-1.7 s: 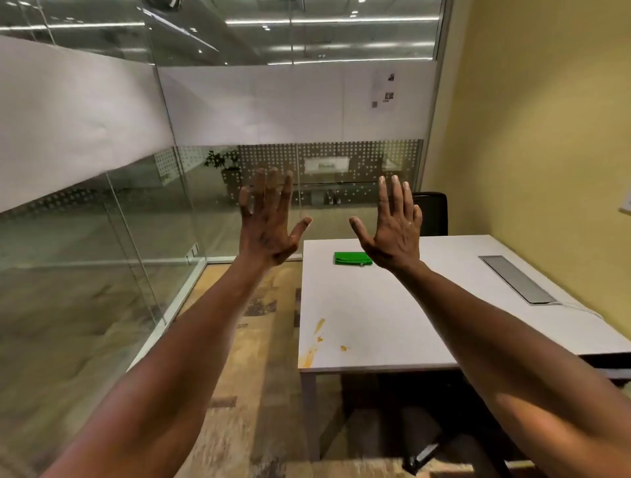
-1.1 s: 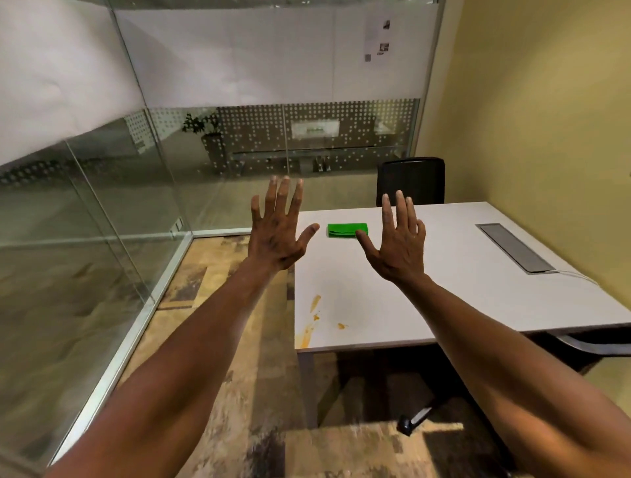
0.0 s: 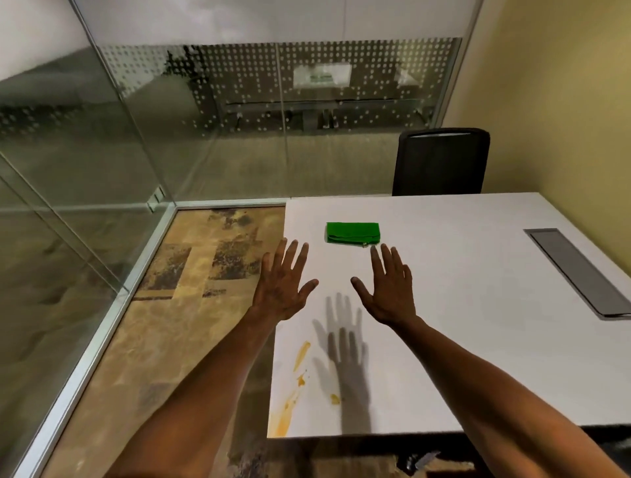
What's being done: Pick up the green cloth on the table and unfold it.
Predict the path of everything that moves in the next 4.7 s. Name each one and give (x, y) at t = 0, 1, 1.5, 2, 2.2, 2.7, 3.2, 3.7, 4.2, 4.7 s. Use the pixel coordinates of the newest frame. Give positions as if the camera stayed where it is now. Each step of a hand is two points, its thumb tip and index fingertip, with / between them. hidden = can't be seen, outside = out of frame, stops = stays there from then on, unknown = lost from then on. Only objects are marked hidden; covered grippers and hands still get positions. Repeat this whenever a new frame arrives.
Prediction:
green cloth: (353, 233) (353, 233) (351, 236) (350, 241) (351, 247) (351, 245) (341, 249) (333, 264) (328, 267) (336, 269)
left hand: (315, 279)/(304, 247) (333, 256)/(322, 243) (333, 259)/(321, 246) (336, 256)/(328, 249) (334, 256)/(332, 261) (320, 249)/(318, 246) (313, 242)/(309, 248) (326, 226)/(326, 232) (317, 222)/(320, 232) (312, 254)/(311, 245)
right hand: (356, 277)/(377, 249) (345, 246)/(346, 230) (341, 236)/(342, 238) (349, 220)/(349, 226) (352, 225)/(354, 231) (355, 216)/(354, 224) (357, 211)/(352, 211) (337, 235)/(333, 233) (337, 239)/(327, 236) (348, 233)/(338, 235)

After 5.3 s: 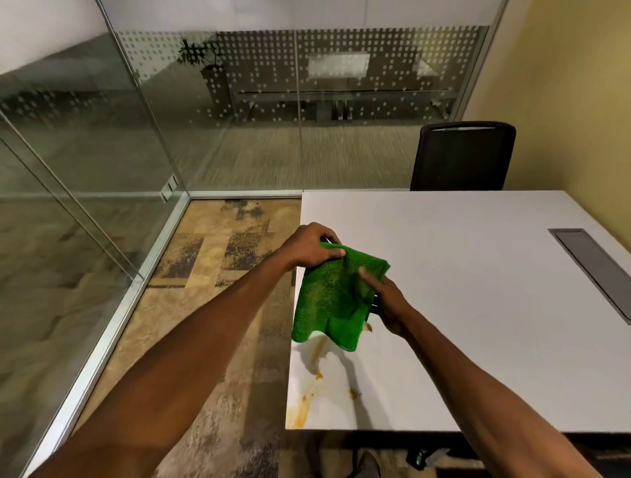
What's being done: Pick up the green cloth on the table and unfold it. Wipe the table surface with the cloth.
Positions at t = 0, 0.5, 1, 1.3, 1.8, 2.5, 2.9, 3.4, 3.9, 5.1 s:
green cloth: (336, 296) (343, 305) (411, 319) (376, 343) (363, 339) (336, 357) (352, 369) (353, 387) (336, 368) (333, 413)
left hand: (344, 251)/(340, 248) (307, 278)/(308, 266) (312, 310)/(310, 302) (301, 336)/(304, 320) (308, 316)/(310, 299) (306, 315)/(309, 300) (313, 331)/(313, 312) (311, 328)/(313, 313) (313, 328)/(312, 312) (307, 329)/(308, 311)
right hand: (360, 269)/(353, 273) (364, 288)/(358, 286) (401, 296)/(402, 291) (354, 364)/(361, 358) (340, 335)/(339, 320) (318, 368)/(308, 358) (319, 377)/(334, 348) (326, 384)/(329, 363) (311, 363)/(314, 343) (314, 423)/(306, 400)

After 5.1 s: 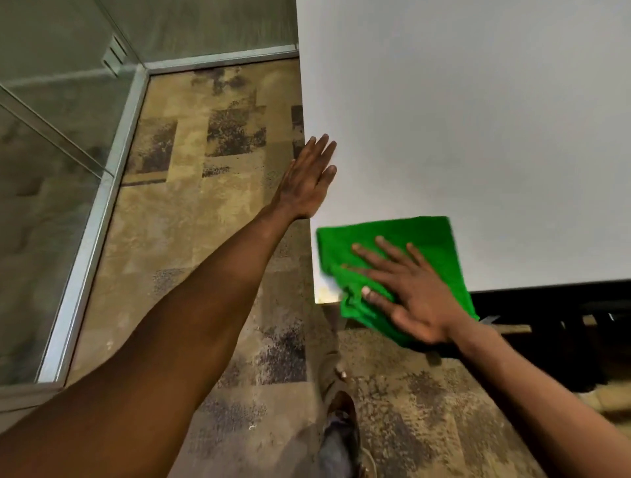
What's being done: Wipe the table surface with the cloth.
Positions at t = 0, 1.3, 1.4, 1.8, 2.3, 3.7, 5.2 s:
green cloth: (394, 274) (353, 297) (393, 291) (354, 304) (351, 291) (347, 271) (355, 274)
left hand: (332, 167)/(331, 145) (331, 183)/(329, 148) (331, 186)/(330, 148) (328, 182)/(327, 146) (328, 185)/(331, 148) (335, 188)/(348, 157) (335, 190)/(348, 163)
right hand: (365, 290)/(346, 261) (341, 304)/(343, 271) (377, 283)/(385, 250) (341, 311)/(347, 280) (313, 306)/(315, 289) (307, 280)/(319, 235) (314, 247)/(350, 211)

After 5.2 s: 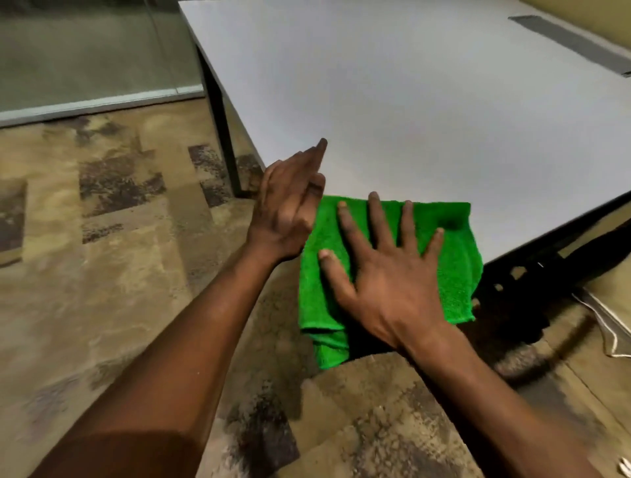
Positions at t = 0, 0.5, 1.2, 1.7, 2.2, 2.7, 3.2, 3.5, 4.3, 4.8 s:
green cloth: (386, 271) (356, 227) (376, 168) (362, 141) (377, 255) (482, 199) (503, 195) (452, 150) (484, 195) (387, 159)
left hand: (319, 179)/(320, 149) (290, 131)/(279, 128) (293, 139)/(261, 121) (289, 123)/(268, 101) (301, 122)/(268, 111) (370, 166)/(349, 125) (366, 158)/(344, 121) (362, 161)/(341, 122) (367, 151)/(339, 116) (322, 123)/(279, 106)
right hand: (324, 250)/(349, 197) (283, 222)/(288, 167) (319, 156)/(312, 132) (306, 132)/(308, 108) (311, 263)/(304, 214) (433, 177)/(442, 150) (461, 180)/(453, 157) (417, 123)/(414, 115) (434, 203)/(409, 170) (340, 151)/(328, 130)

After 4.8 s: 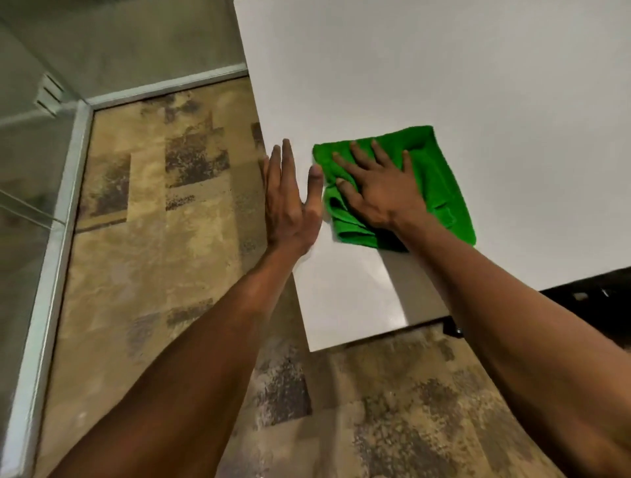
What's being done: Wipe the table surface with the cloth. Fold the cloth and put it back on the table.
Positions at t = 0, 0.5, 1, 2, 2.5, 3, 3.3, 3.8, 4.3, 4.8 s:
green cloth: (391, 189) (386, 274) (350, 316) (399, 411) hidden hidden hidden outside (340, 8) outside
left hand: (313, 168)/(285, 143) (298, 186)/(273, 174) (290, 219)/(277, 205) (300, 334)/(309, 304) unknown
right hand: (341, 183)/(338, 156) (322, 275)/(330, 226) (295, 347)/(297, 286) (474, 367)/(384, 295) unknown

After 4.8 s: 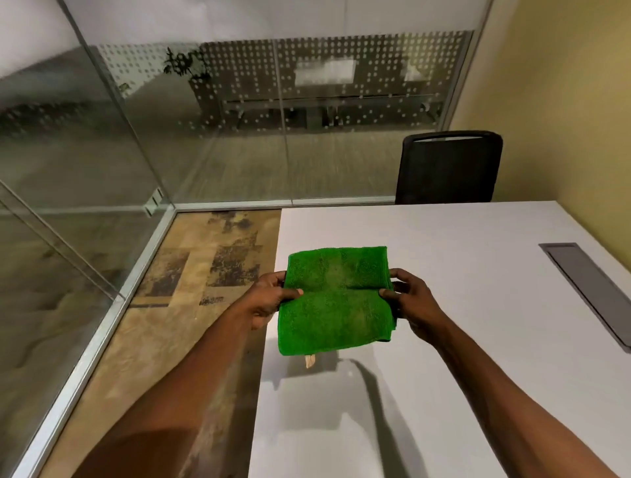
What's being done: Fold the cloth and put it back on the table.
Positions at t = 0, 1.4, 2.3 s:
green cloth: (335, 300) (356, 256) (355, 257)
left hand: (299, 296)/(303, 281) (332, 258)/(335, 247) (346, 275)/(337, 259)
right hand: (382, 293)/(378, 281) (385, 254)/(378, 250) (363, 270)/(366, 260)

